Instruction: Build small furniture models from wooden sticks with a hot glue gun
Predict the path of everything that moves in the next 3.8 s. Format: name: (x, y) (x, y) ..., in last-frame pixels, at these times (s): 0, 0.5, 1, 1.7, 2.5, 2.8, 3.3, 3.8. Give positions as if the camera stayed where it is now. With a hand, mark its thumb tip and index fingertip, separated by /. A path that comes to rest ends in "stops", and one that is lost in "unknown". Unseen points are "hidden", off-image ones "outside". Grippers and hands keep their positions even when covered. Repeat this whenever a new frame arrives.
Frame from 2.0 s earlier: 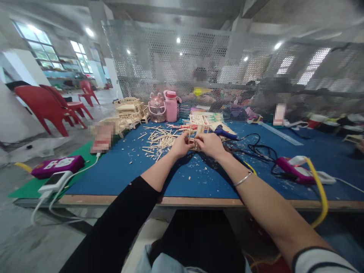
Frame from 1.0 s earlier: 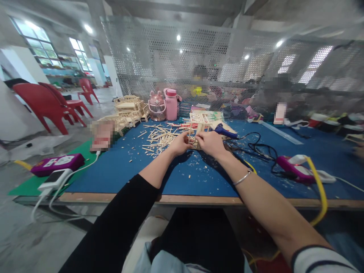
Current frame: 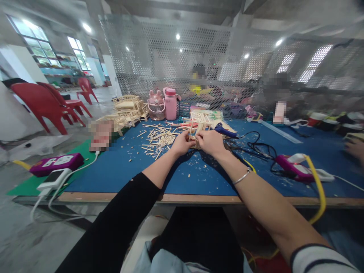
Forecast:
blue hot glue gun: (224, 130) (224, 130) (224, 130) (219, 130) (223, 135) (213, 141) stops
short wooden stick: (192, 137) (192, 136) (200, 127) (188, 133) (187, 137) stops
left hand: (198, 144)/(197, 132) (189, 143)/(191, 132) (201, 134)/(204, 125) (188, 135)/(183, 134) (188, 139)/(182, 137) (186, 139)/(185, 137) (189, 139)/(187, 137) (188, 139)/(188, 136)
right hand: (197, 136)/(198, 139) (197, 136)/(197, 138) (204, 126)/(200, 128) (219, 134)/(224, 130) (222, 142)/(217, 141) (213, 148)/(210, 142) (216, 145)/(213, 138) (215, 145)/(212, 137)

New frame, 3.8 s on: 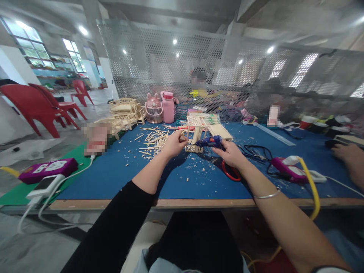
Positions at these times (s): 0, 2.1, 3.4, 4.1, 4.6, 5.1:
blue hot glue gun: (211, 142) (226, 135) (223, 132) stops
short wooden stick: (187, 140) (186, 138) (192, 134) (193, 141) stops
left hand: (187, 142)/(186, 140) (183, 139)/(185, 137) (194, 137)/(191, 144) (186, 146)/(188, 135) stops
right hand: (213, 149)/(210, 141) (224, 141)/(222, 141) (196, 135)/(195, 136) (200, 139)/(198, 139) stops

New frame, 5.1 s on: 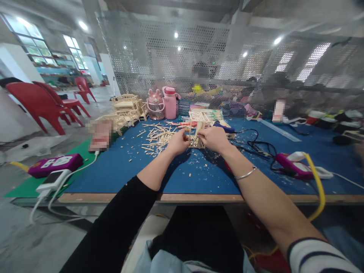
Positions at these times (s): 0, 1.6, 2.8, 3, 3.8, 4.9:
wooden stick furniture model: (196, 136) (196, 136) (198, 128) (200, 126) (198, 128) (204, 130)
left hand: (189, 142)/(191, 132) (190, 143)/(192, 133) (183, 127)/(179, 126) (180, 124)/(179, 128) (197, 130)/(194, 127) (201, 124)/(201, 126)
right hand: (199, 135)/(199, 136) (198, 136)/(197, 136) (210, 129)/(208, 130) (211, 127)/(210, 129) (208, 129)/(207, 131) (213, 130)/(210, 125)

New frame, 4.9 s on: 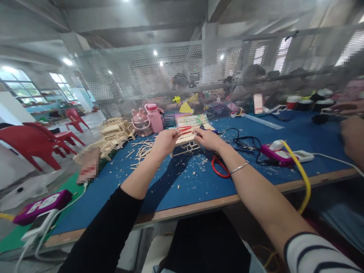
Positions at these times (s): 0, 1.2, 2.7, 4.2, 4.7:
wooden stick furniture model: (184, 141) (180, 138) stops
left hand: (181, 135)/(182, 137) (164, 136)/(162, 137) (179, 143)/(167, 131) (181, 143)/(168, 130) (178, 144)/(175, 140)
right hand: (196, 137)/(193, 133) (186, 137)/(185, 140) (181, 140)/(181, 144) (181, 140)/(181, 145) (183, 137)/(184, 141)

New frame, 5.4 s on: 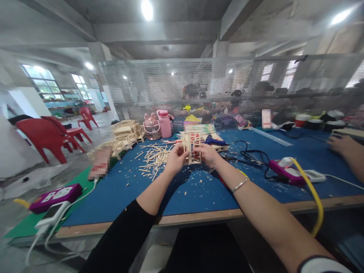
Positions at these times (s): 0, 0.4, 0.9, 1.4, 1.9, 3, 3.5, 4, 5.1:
wooden stick furniture model: (192, 148) (193, 148) (193, 148) (186, 143) (188, 153) stops
left hand: (191, 152)/(188, 149) (192, 152)/(189, 149) (193, 152)/(189, 149) (183, 146)/(179, 145) (186, 162)/(180, 165) (177, 156)/(174, 161) (162, 147)/(167, 144) (166, 149)/(165, 141) (173, 147)/(165, 135)
right hand: (192, 149)/(193, 149) (192, 148)/(194, 149) (192, 148)/(194, 149) (195, 143)/(196, 149) (198, 148)/(199, 151) (197, 143)/(197, 140) (198, 147)/(196, 144) (201, 138)/(200, 135) (193, 147)/(190, 145)

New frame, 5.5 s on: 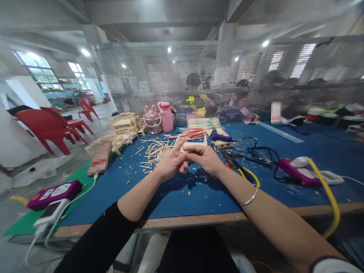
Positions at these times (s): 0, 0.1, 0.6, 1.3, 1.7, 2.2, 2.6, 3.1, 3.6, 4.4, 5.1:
dark-handled cutting pliers: (236, 157) (236, 157) (236, 157) (236, 157) (236, 157) (236, 157) (236, 157) (236, 157) (236, 157) (238, 158) (200, 128)
short wooden stick: hidden hidden hidden hidden hidden hidden hidden hidden hidden (175, 147) (184, 135)
left hand: (187, 152)/(185, 139) (188, 156)/(186, 140) (162, 140)/(164, 135) (167, 165)/(169, 165) (185, 164)/(180, 168) (187, 162)/(183, 169) (189, 170)/(187, 173) (169, 157)/(164, 164) (142, 151)/(138, 154) (176, 151)/(177, 153) (186, 133)/(192, 134)
right hand: (187, 156)/(181, 154) (187, 158)/(183, 158) (198, 145)/(199, 150) (199, 170)/(201, 171) (187, 160)/(193, 166) (188, 164)/(193, 167) (193, 174)/(197, 174) (227, 172)/(237, 175) (235, 172)/(239, 169) (241, 166)/(238, 162) (213, 130)/(209, 137)

